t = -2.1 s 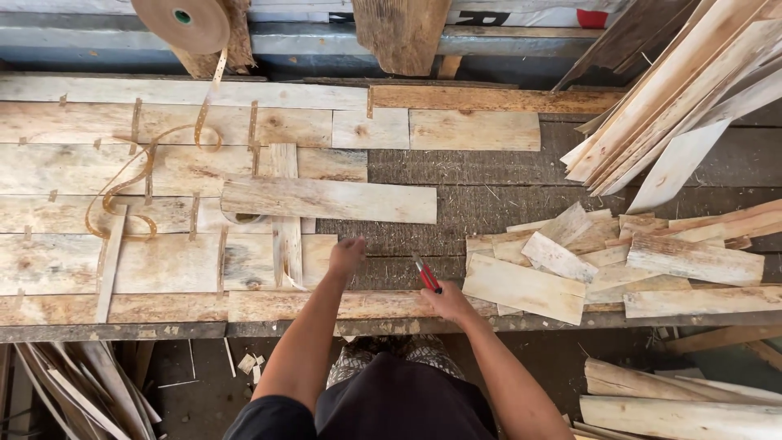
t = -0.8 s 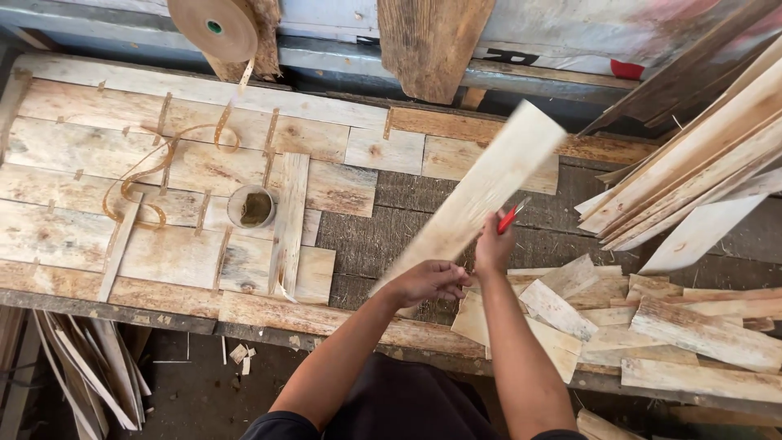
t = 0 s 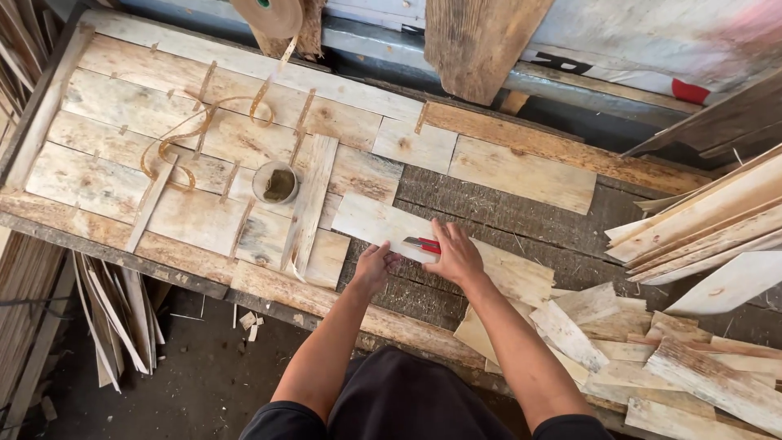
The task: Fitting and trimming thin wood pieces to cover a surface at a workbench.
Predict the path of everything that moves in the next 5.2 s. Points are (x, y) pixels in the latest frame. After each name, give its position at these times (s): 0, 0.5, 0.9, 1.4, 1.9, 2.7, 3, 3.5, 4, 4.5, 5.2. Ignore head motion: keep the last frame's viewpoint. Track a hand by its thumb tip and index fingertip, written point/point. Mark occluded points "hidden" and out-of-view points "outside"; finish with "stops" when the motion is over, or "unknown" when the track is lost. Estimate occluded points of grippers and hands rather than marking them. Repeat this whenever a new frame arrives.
red utility knife: (425, 244) (414, 241) (411, 241) (411, 239) (409, 238) (409, 237) (410, 237) (410, 236) (423, 251) (441, 278) (477, 292)
left hand: (387, 243)/(392, 244) (357, 261)/(347, 243) (353, 267)/(351, 237) (352, 268)/(351, 236) (353, 268)/(349, 235) (359, 255)/(351, 222) (363, 234)/(348, 199) (363, 235)/(347, 197) (364, 236)/(357, 208) (383, 255)/(376, 223) (389, 260)/(380, 227)
right hand: (425, 275)/(438, 220) (416, 267)/(429, 220) (413, 268)/(426, 222) (416, 267)/(426, 221) (413, 265)/(425, 220) (410, 266)/(423, 221) (413, 265)/(425, 220) (415, 263)/(424, 219) (430, 265)/(434, 242) (457, 290)/(457, 274) (492, 302)/(493, 298)

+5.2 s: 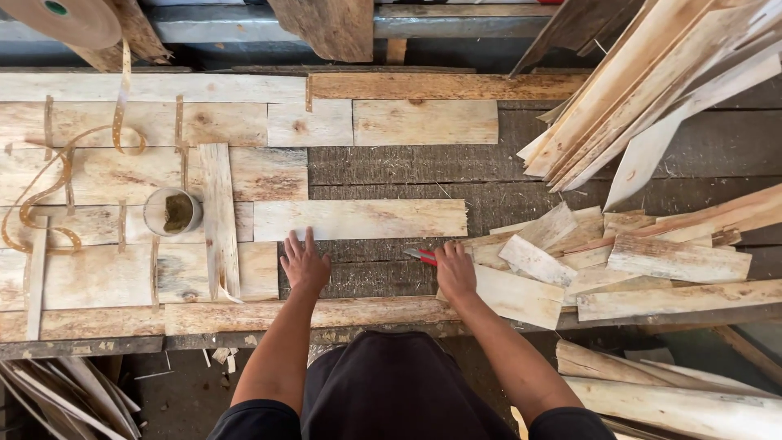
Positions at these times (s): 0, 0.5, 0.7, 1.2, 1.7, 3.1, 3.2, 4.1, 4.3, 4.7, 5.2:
red utility knife: (423, 257) (415, 279) (419, 284) (480, 285) (492, 280) (538, 245) (525, 247) (558, 255) (552, 257) (550, 253) (542, 247)
short wide veneer piece: (511, 296) (511, 296) (511, 296) (517, 296) (503, 301) (517, 268) (511, 269) (457, 252) (457, 257) (455, 255) (449, 251)
left hand: (329, 256)/(307, 227) (330, 261)/(308, 232) (335, 260)/(316, 235) (388, 273)/(388, 268) (449, 271)/(444, 266) (469, 263)/(457, 257) (476, 263)/(467, 260) (423, 260)/(427, 256) (421, 262)/(425, 260) (417, 263)/(422, 263) (408, 261)/(415, 260)
right hand: (440, 261)/(440, 257) (429, 294)/(429, 273) (431, 299)/(433, 286) (475, 291)/(492, 288) (495, 298)/(505, 279) (538, 252)/(533, 244) (527, 256)/(522, 252) (550, 258)/(546, 254) (538, 261)/(537, 262) (538, 256)/(535, 264) (531, 252)/(529, 251)

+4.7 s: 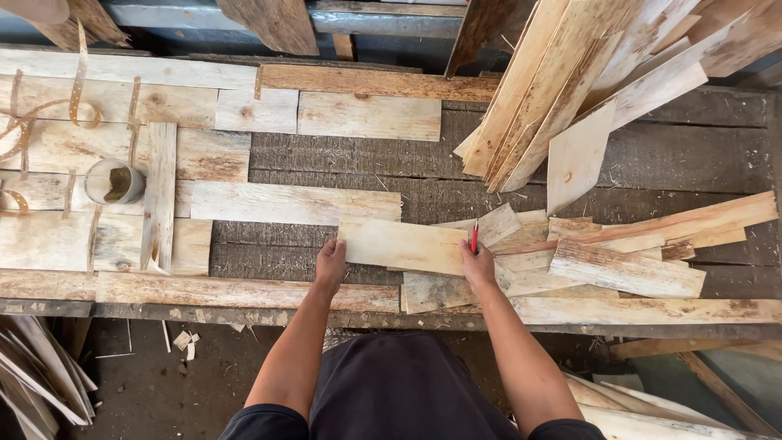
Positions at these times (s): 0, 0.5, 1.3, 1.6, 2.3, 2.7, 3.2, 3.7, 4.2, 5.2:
red utility knife: (474, 238) (467, 233) (416, 210) (397, 179) (383, 154) (379, 150) (372, 148) (371, 150) (368, 152) (376, 156)
short wide veneer piece: (402, 246) (395, 239) (341, 197) (326, 173) (313, 153) (308, 152) stops
left hand: (343, 239)/(350, 240) (331, 235)/(340, 235) (272, 204)/(263, 201) (268, 189)/(253, 177) (277, 193)/(267, 165) stops
right hand: (461, 240)/(460, 249) (455, 236)/(456, 236) (399, 213)/(401, 207) (382, 184)/(385, 179) (369, 161)/(372, 155) (364, 158)/(369, 153) (359, 156)/(365, 150) (360, 159)/(365, 149) (359, 160)/(363, 149) (365, 164)/(368, 157)

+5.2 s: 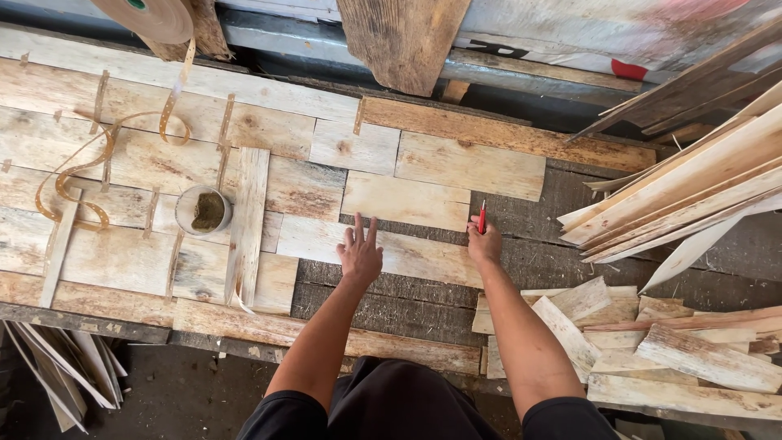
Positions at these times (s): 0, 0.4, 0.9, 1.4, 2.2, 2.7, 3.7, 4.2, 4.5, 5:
red utility knife: (483, 219) (483, 220) (483, 220) (482, 220) (483, 219) (440, 211) (400, 173) (392, 171) stops
left hand: (380, 250)/(372, 216) (380, 250)/(372, 215) (380, 250)/(372, 215) (380, 250)/(373, 215) (377, 223)/(361, 199) (378, 186)/(377, 154) (377, 192)/(377, 164) stops
right hand: (470, 226)/(473, 217) (473, 225)/(473, 218) (472, 227)/(473, 220) (472, 226)/(473, 221) (472, 222)/(475, 217) (429, 216)/(435, 217) (413, 180)/(404, 168) (410, 180)/(397, 166) stops

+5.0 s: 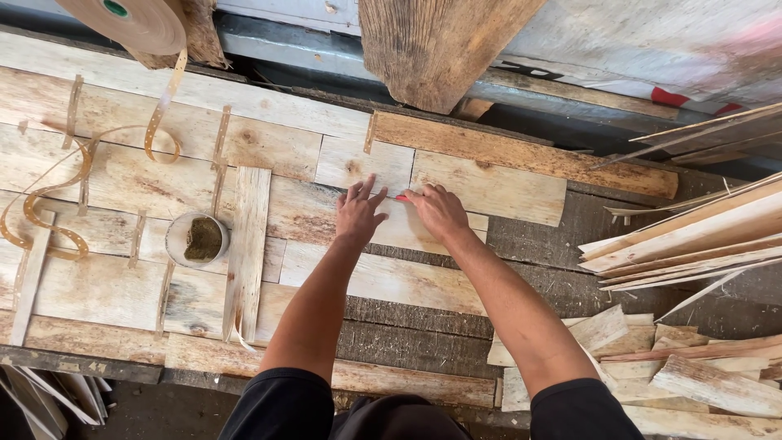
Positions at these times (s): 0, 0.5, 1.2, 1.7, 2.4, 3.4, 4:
red utility knife: (402, 198) (404, 198) (410, 200) (404, 198) (406, 198) (412, 199) (424, 214)
right hand: (427, 210)/(408, 192) (429, 206)/(409, 189) (433, 210)/(415, 192) (425, 204)/(408, 192) (432, 205)/(412, 190) (435, 206)/(424, 194) (446, 218)/(427, 210)

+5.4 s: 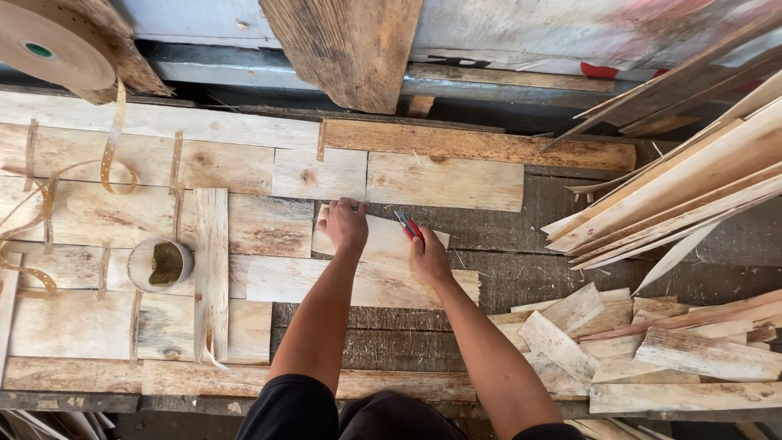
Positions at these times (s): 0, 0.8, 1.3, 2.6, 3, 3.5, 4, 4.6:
red utility knife: (411, 227) (469, 236) (463, 247) (461, 241) (461, 239) (455, 235) (453, 236) (451, 241)
left hand: (367, 205)/(355, 207) (369, 250)/(360, 244) (371, 275)/(365, 250) (370, 282)/(360, 248) stops
right hand: (416, 236)/(414, 231) (460, 236)/(463, 239) (452, 251)/(451, 244) (449, 247)/(449, 248) (450, 243)/(451, 243) (448, 243)/(449, 235) stops

